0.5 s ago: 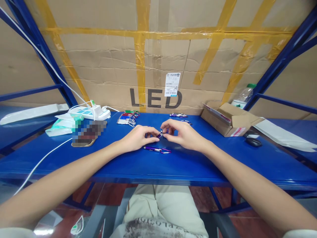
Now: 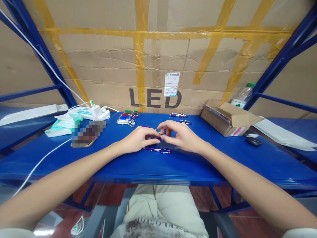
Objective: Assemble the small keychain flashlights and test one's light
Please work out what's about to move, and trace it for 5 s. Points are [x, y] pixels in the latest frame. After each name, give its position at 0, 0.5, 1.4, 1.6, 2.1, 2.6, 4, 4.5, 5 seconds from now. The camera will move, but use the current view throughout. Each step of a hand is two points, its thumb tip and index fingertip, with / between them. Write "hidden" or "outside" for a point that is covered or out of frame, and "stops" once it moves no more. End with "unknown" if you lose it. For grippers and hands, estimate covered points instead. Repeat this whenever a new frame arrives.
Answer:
left hand: [160, 141]/[161, 140] [159, 136]/[160, 134] [160, 137]/[160, 135] [159, 134]/[159, 132] [159, 135]/[158, 131] [158, 137]/[160, 134] stops
right hand: [163, 136]/[159, 131] [164, 133]/[160, 128] [164, 132]/[160, 131] [163, 132]/[160, 129] [168, 137]/[166, 136] [170, 137]/[167, 138] [168, 140]/[166, 143] [166, 136]/[165, 137] [164, 133]/[161, 131]

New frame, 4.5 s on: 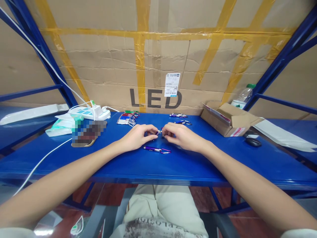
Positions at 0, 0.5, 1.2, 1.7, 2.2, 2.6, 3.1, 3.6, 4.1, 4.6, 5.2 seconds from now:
right hand: [166, 136]/[165, 137] [164, 133]/[161, 131] [165, 132]/[160, 128] [163, 134]/[159, 131] [162, 135]/[159, 133] [165, 131]/[162, 131] [165, 138]/[163, 139] [164, 133]/[162, 134] [164, 131]/[162, 132] [165, 129]/[162, 129] [164, 131]/[165, 133]

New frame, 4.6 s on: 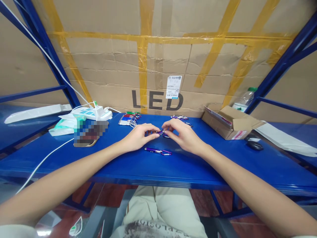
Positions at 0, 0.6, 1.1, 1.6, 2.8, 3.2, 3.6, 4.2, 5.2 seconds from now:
right hand: [166, 131]/[163, 130] [165, 133]/[166, 135] [165, 133]/[165, 136] [163, 134]/[164, 136] [156, 138]/[163, 138] [159, 134]/[162, 132] [162, 132]/[163, 133] [159, 133]/[163, 135] [163, 131]/[161, 133]

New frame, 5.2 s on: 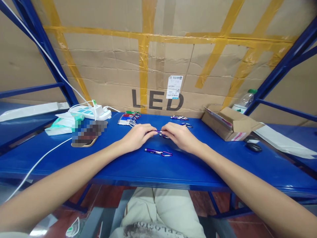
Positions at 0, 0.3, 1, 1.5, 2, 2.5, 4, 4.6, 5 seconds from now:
right hand: [164, 132]/[161, 134] [164, 133]/[161, 135] [165, 133]/[163, 136] [161, 135]/[164, 137] [162, 132]/[164, 132] [163, 134]/[164, 137] [164, 133]/[165, 137] [162, 135]/[168, 138] [161, 130]/[165, 134]

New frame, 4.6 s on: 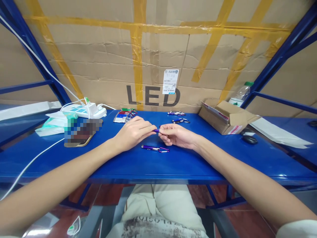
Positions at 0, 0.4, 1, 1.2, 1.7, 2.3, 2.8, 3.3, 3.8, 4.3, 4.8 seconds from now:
purple flashlight body: [154, 130] [152, 128] [152, 129] [153, 130] [146, 124] [146, 126] [146, 127] [146, 127] [148, 130] stops
small flashlight end cap: [159, 132] [158, 129] [159, 131] [159, 131] [153, 123] [154, 125] [154, 126] [154, 127] [156, 130] stops
left hand: [155, 133]/[157, 130] [154, 129]/[155, 128] [154, 132]/[156, 130] [155, 133]/[155, 129] [152, 124]/[151, 124] [153, 126]/[152, 126] [153, 127]/[153, 127] [153, 127]/[153, 128] [154, 130]/[154, 132] [156, 134]/[155, 136] [156, 134]/[156, 135]
right hand: [158, 131]/[164, 134] [157, 126]/[161, 130] [157, 128]/[162, 134] [157, 128]/[161, 135] [165, 132]/[165, 133] [162, 132]/[165, 135] [162, 133]/[163, 135] [162, 132]/[164, 134] [162, 134]/[164, 134] [161, 134]/[159, 129] [160, 136]/[155, 130]

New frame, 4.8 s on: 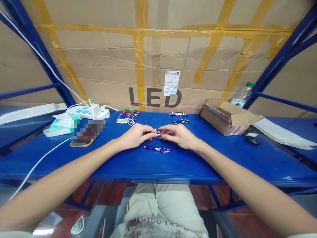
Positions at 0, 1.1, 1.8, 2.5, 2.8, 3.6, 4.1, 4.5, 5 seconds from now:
purple flashlight body: [150, 133] [151, 131] [150, 130] [151, 140] [151, 142] [153, 145] stops
purple carabiner clip: [160, 132] [162, 129] [161, 131] [162, 142] [162, 143] [166, 147] stops
small flashlight end cap: [158, 132] [159, 130] [157, 131] [158, 141] [158, 142] [160, 146] stops
silver button battery: hidden hidden hidden [155, 129] [155, 129] [155, 129] [155, 129] [156, 129] [158, 137]
left hand: [157, 135]/[158, 136] [157, 132]/[158, 134] [156, 131]/[156, 131] [157, 141]/[157, 141] [157, 141]/[156, 142] [158, 143]/[157, 145] [148, 129]/[151, 127] [147, 130]/[148, 128] [147, 126]/[147, 125]
right hand: [161, 137]/[156, 131] [163, 131]/[156, 129] [162, 134]/[156, 131] [164, 141]/[159, 141] [164, 142]/[160, 143] [166, 138]/[166, 142] [164, 134]/[156, 131] [162, 134]/[152, 129] [161, 137]/[156, 138]

